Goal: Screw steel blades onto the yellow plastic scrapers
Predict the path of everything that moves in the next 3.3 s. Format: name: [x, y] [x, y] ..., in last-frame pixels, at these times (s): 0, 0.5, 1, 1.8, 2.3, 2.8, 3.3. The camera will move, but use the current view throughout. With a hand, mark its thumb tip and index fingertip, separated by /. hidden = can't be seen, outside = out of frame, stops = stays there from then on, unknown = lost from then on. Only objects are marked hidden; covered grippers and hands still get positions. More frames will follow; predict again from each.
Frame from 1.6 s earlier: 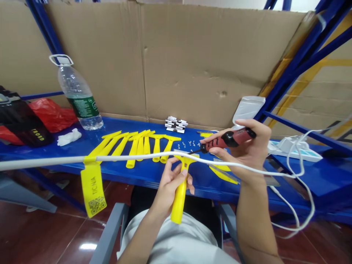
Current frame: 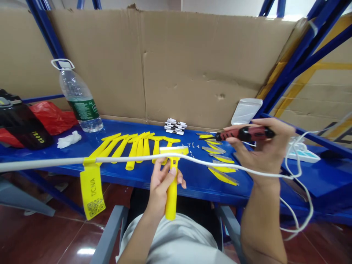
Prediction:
red and black electric screwdriver: [242, 134] [213, 156] [206, 163] stops
yellow scraper with fitted blade: [173, 183] [165, 180] [157, 175] [157, 175] [158, 177] [164, 171] [187, 140]
black and white card sleeve: hidden hidden hidden [174, 122] [176, 119] [206, 95] [193, 171]
left hand: [178, 168]/[171, 159] [171, 165]/[162, 150] [160, 159]/[154, 148] [162, 160]/[157, 151] [162, 161]/[158, 151] [169, 153]/[163, 145] [201, 125]/[188, 120]
right hand: [222, 141]/[246, 123] [211, 159]/[201, 158] [199, 171]/[201, 167] unknown

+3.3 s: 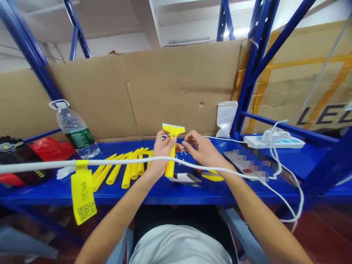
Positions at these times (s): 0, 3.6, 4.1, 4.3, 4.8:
yellow scraper with fitted blade: [172, 150] [209, 238] [169, 202] [140, 175] [142, 168]
black and white card sleeve: [184, 178] hidden [197, 201] [168, 159] [172, 163]
left hand: [180, 136]/[171, 132] outside/[221, 241] [187, 202]/[182, 193] [163, 166]/[147, 180] [163, 160]/[146, 177]

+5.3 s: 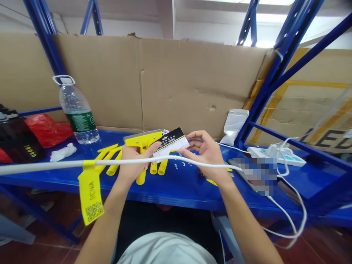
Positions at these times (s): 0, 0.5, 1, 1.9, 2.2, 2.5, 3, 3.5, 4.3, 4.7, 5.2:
yellow scraper with fitted blade: [143, 155] [152, 158] [140, 154] [142, 151] [129, 147] [149, 150] [158, 152] [176, 163] [185, 175] [186, 176] [183, 151]
black and white card sleeve: [172, 144] [180, 147] [179, 142] [178, 149] [173, 166] [176, 168] [175, 149] [171, 152] [172, 143] [173, 143] [173, 139]
left hand: [161, 144]/[151, 159] [169, 145]/[161, 161] [137, 128]/[147, 138] [137, 131]/[144, 139] [109, 124]/[119, 124] [138, 129]/[146, 129] [157, 137]/[166, 135] [172, 148]/[168, 158] [150, 132]/[161, 133] [160, 139]/[158, 136] [182, 157]/[171, 133]
right hand: [176, 152]/[187, 141] [187, 148]/[193, 150] [192, 152]/[188, 150] [184, 152]/[182, 148] [176, 168]/[173, 160] [176, 170]/[173, 159] [184, 165]/[175, 151] [183, 160]/[177, 145] [175, 154]/[172, 154] [176, 154]/[172, 155] [183, 153]/[176, 134]

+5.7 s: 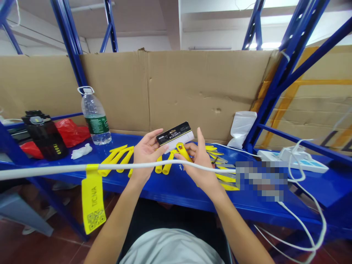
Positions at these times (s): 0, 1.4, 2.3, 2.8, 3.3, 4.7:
yellow scraper with fitted blade: [184, 154] [180, 155] [87, 151] hidden hidden [92, 158]
black and white card sleeve: [175, 137] [165, 140] [97, 135] hidden hidden [108, 148]
yellow plastic scraper handle: [110, 158] [110, 158] [110, 158] [110, 158] [110, 158] [164, 146]
left hand: [171, 146]/[162, 129] [176, 151]/[160, 125] [98, 128]/[97, 134] unknown
right hand: [175, 154]/[197, 128] [178, 159]/[171, 141] [195, 164]/[191, 161] [198, 169]/[193, 166] [198, 167]/[192, 168] [199, 168]/[199, 169]

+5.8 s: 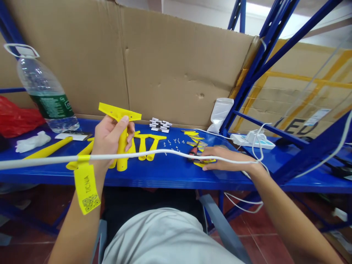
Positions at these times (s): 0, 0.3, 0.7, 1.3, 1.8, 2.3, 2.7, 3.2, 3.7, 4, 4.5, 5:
yellow plastic scraper handle: [122, 136] [124, 136] [126, 136] [144, 145] [154, 151] [152, 154] [150, 152] [149, 154] [146, 166] [148, 166] [149, 165] [149, 163]
steel blade: [201, 162] [201, 166] [198, 179] [190, 133] [167, 123] [175, 148] [167, 137] [177, 125] [168, 133] [165, 138] [169, 138] [169, 137]
yellow plastic clamp plate: [200, 165] [202, 168] [203, 181] [195, 135] [174, 123] [177, 135] [182, 137] [191, 130] [187, 135] [184, 137] [187, 127] [200, 127]
left hand: [132, 117]/[127, 120] [134, 119]/[130, 121] [137, 120]/[133, 122] [158, 127]/[153, 132] [172, 131]/[161, 143] [172, 138]/[156, 155] [168, 133]/[160, 140] [169, 133]/[166, 145] [174, 143]/[164, 160] [175, 140]/[163, 158] [174, 137]/[162, 153] [173, 137]/[162, 155]
right hand: [202, 167]/[201, 163] [207, 168]/[201, 167] [209, 183]/[201, 181] [192, 136]/[194, 136] [168, 124]/[170, 128] [168, 134]/[173, 140] [172, 135]/[175, 142] [181, 130]/[184, 137] [176, 135]/[182, 142] [173, 137]/[181, 145] [188, 123]/[177, 131] [199, 117]/[193, 115]

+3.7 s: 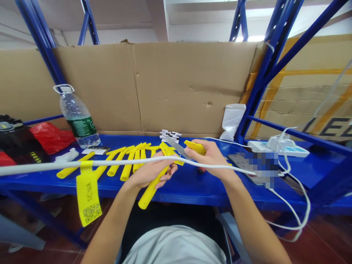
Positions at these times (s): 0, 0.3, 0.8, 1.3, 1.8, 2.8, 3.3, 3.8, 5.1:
yellow plastic scraper handle: [156, 180] [157, 180] [158, 178] [158, 177] [158, 177] [160, 177] [163, 178] stops
steel blade: [176, 146] [173, 150] [176, 150] [176, 150] [176, 150] [178, 150] [167, 144] hidden hidden
yellow plastic clamp plate: [195, 147] [192, 149] [194, 139] [208, 139] [206, 141] [188, 145] [178, 149] [174, 151] [177, 152]
left hand: [181, 156]/[173, 174] [182, 153]/[172, 171] [181, 150]/[171, 166] [181, 150]/[171, 168] [181, 151]/[172, 170] [179, 150]/[172, 172] [180, 151]/[176, 163] [188, 156]/[178, 161] [184, 152]/[179, 161]
right hand: [183, 148]/[190, 154] [180, 150]/[190, 157] [194, 136]/[185, 143] [205, 129]/[199, 127] [204, 132]/[193, 134] [188, 141]/[186, 142] [179, 147]/[180, 150] [178, 149]/[182, 151] [180, 153]/[185, 156]

